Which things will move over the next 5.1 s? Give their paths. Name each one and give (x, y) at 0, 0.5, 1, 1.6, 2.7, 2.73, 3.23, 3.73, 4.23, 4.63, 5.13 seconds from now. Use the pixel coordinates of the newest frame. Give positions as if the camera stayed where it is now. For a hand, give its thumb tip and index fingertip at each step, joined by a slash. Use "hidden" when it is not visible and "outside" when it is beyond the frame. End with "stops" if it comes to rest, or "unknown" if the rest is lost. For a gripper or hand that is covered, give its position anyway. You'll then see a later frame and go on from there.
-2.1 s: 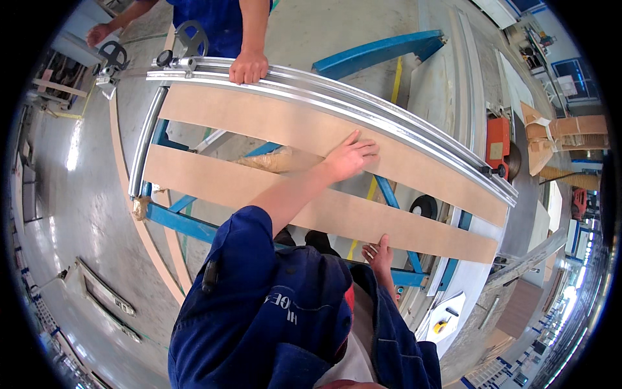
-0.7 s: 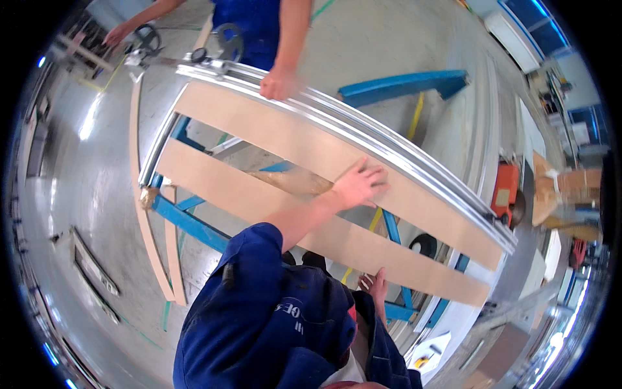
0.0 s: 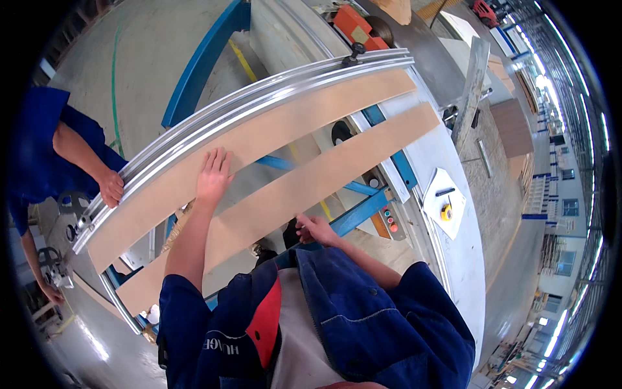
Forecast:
wide tan wooden board: (238, 148) (251, 139) (224, 203) (200, 278) (305, 357) (305, 358) (299, 368) (300, 372) (301, 368) (300, 371) (302, 380)
narrow tan wooden board: (287, 196) (228, 218) stops
left hand: (231, 176)/(230, 152) (222, 170)/(228, 152) (244, 196)/(250, 180) (195, 274)/(180, 270) (300, 371)/(287, 377) (299, 372)/(287, 378) (288, 384)/(277, 384) stops
right hand: (300, 213)/(300, 227) (306, 205)/(303, 213) (306, 153)/(288, 159) (312, 213)/(299, 199) (404, 283)/(372, 280) (403, 285)/(371, 282) (364, 317)/(330, 317) (366, 326)/(333, 321) (371, 319)/(337, 314) (371, 324)/(337, 319) unknown

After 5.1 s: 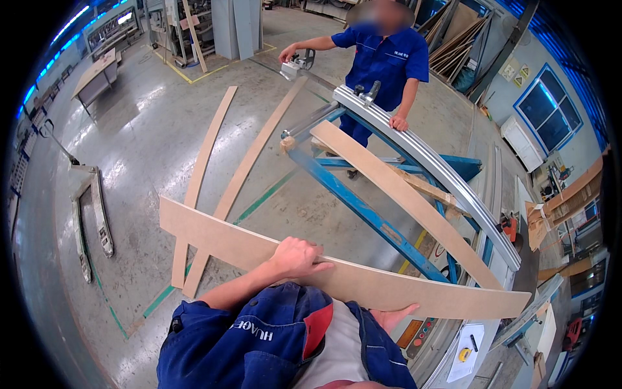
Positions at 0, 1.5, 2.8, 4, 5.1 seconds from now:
wide tan wooden board: (332, 277) (332, 278) (320, 277) (366, 300) (388, 284)
left hand: (330, 267)/(310, 259) (328, 267)/(311, 260) (329, 271)/(311, 263) (335, 385)/(412, 357) (358, 276)/(341, 278)

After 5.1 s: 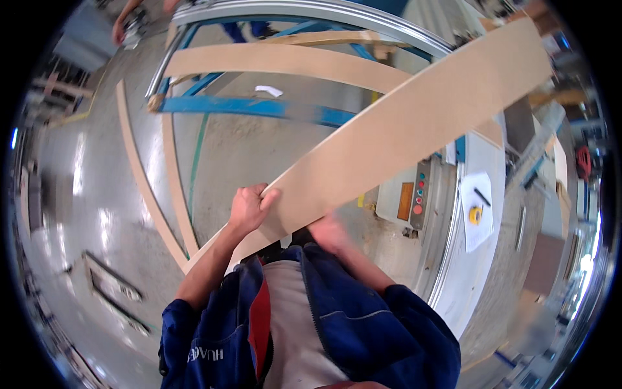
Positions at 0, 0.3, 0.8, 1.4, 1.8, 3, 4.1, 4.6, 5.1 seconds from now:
wide tan wooden board: (326, 177) (280, 218) (236, 254) (203, 263) (197, 263) (198, 317) hidden hidden (228, 308)
narrow tan wooden board: (326, 64) (326, 64) (326, 64) (326, 64) (326, 64) (326, 64) (326, 64) (326, 64) (403, 87)
left hand: (277, 191)/(263, 201) (244, 235)/(241, 238) (224, 281)/(226, 280) (216, 286)/(216, 290) (212, 284)/(211, 288) (170, 292)/(178, 294) (352, 188)/(351, 184) (377, 191)/(378, 190) (363, 69)/(359, 57)
right hand: (313, 215)/(309, 202) (431, 180)/(384, 140) (237, 216)/(238, 179) (175, 283)/(171, 267) (172, 296)/(171, 280) (216, 282)/(212, 273) (323, 188)/(325, 183) (374, 157)/(378, 150) (353, 252)/(349, 253)

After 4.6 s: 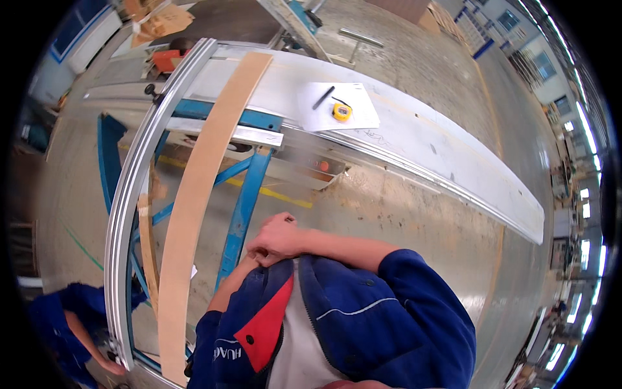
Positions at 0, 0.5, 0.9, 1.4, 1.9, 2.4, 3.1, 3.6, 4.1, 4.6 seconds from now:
narrow tan wooden board: (197, 185) (194, 188) (194, 175) (311, 126) (440, 193) (482, 195) (497, 193) (517, 207) hidden hidden
left hand: (299, 232)/(298, 228) (177, 227)/(164, 226) (169, 219)/(167, 230) (285, 182)/(270, 190) (436, 191)/(418, 195) (488, 184)/(475, 182) (505, 199)/(504, 187) (527, 221)/(529, 211) (527, 218)/(527, 212) (536, 217)/(536, 213)
right hand: (268, 257)/(261, 251) (353, 252)/(353, 254) (349, 308)/(347, 312) (371, 299)/(368, 301) (423, 295)/(420, 295) (433, 306)/(431, 306) (486, 300)/(485, 301) (502, 301)/(500, 301) (501, 302)/(500, 304) (535, 269)/(533, 269)

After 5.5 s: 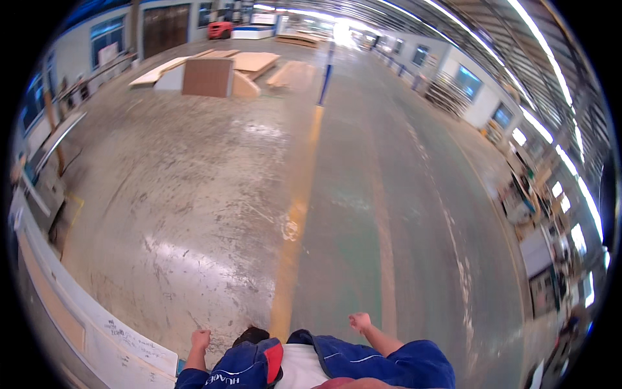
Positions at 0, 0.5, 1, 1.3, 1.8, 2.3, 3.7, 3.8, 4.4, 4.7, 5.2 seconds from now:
left hand: (210, 330)/(210, 333) (171, 265)/(173, 269) (149, 272)/(151, 279) (156, 256)/(159, 264) (80, 199)/(83, 202) (91, 201)/(94, 204) (39, 184)/(39, 188) (39, 184)/(38, 188) (46, 192)/(47, 196) (43, 188)/(44, 192) (34, 199)/(35, 203)
right hand: (351, 319)/(351, 322) (279, 261)/(280, 261) (197, 181)/(200, 184) (146, 147)/(146, 150) (148, 162)/(151, 163) (108, 140)/(109, 139) (27, 154)/(26, 155) (25, 157)/(24, 157) (25, 167)/(26, 165) (25, 168)/(26, 166) (26, 170)/(26, 170)

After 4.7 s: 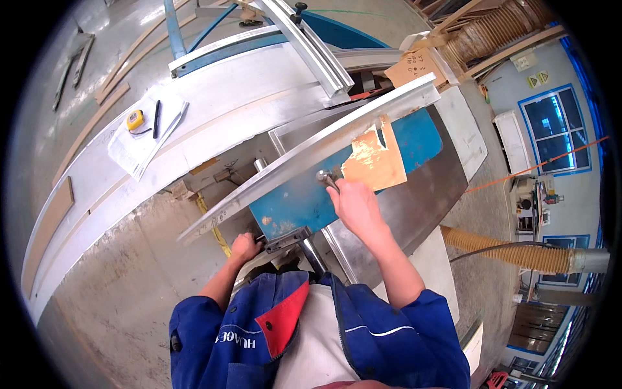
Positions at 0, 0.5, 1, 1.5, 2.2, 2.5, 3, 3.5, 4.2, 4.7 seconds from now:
aluminium rip fence with blue base: (313, 156) (304, 171) (298, 174) (306, 173) (313, 162) (310, 168) stops
left hand: (260, 245)/(252, 242) (201, 222)/(195, 220) (194, 220)/(190, 217) (184, 234)/(191, 218) (187, 234)/(194, 215) stops
right hand: (331, 191)/(342, 196) (354, 177)/(359, 176) (358, 172)/(361, 173) (359, 178)/(363, 178) stops

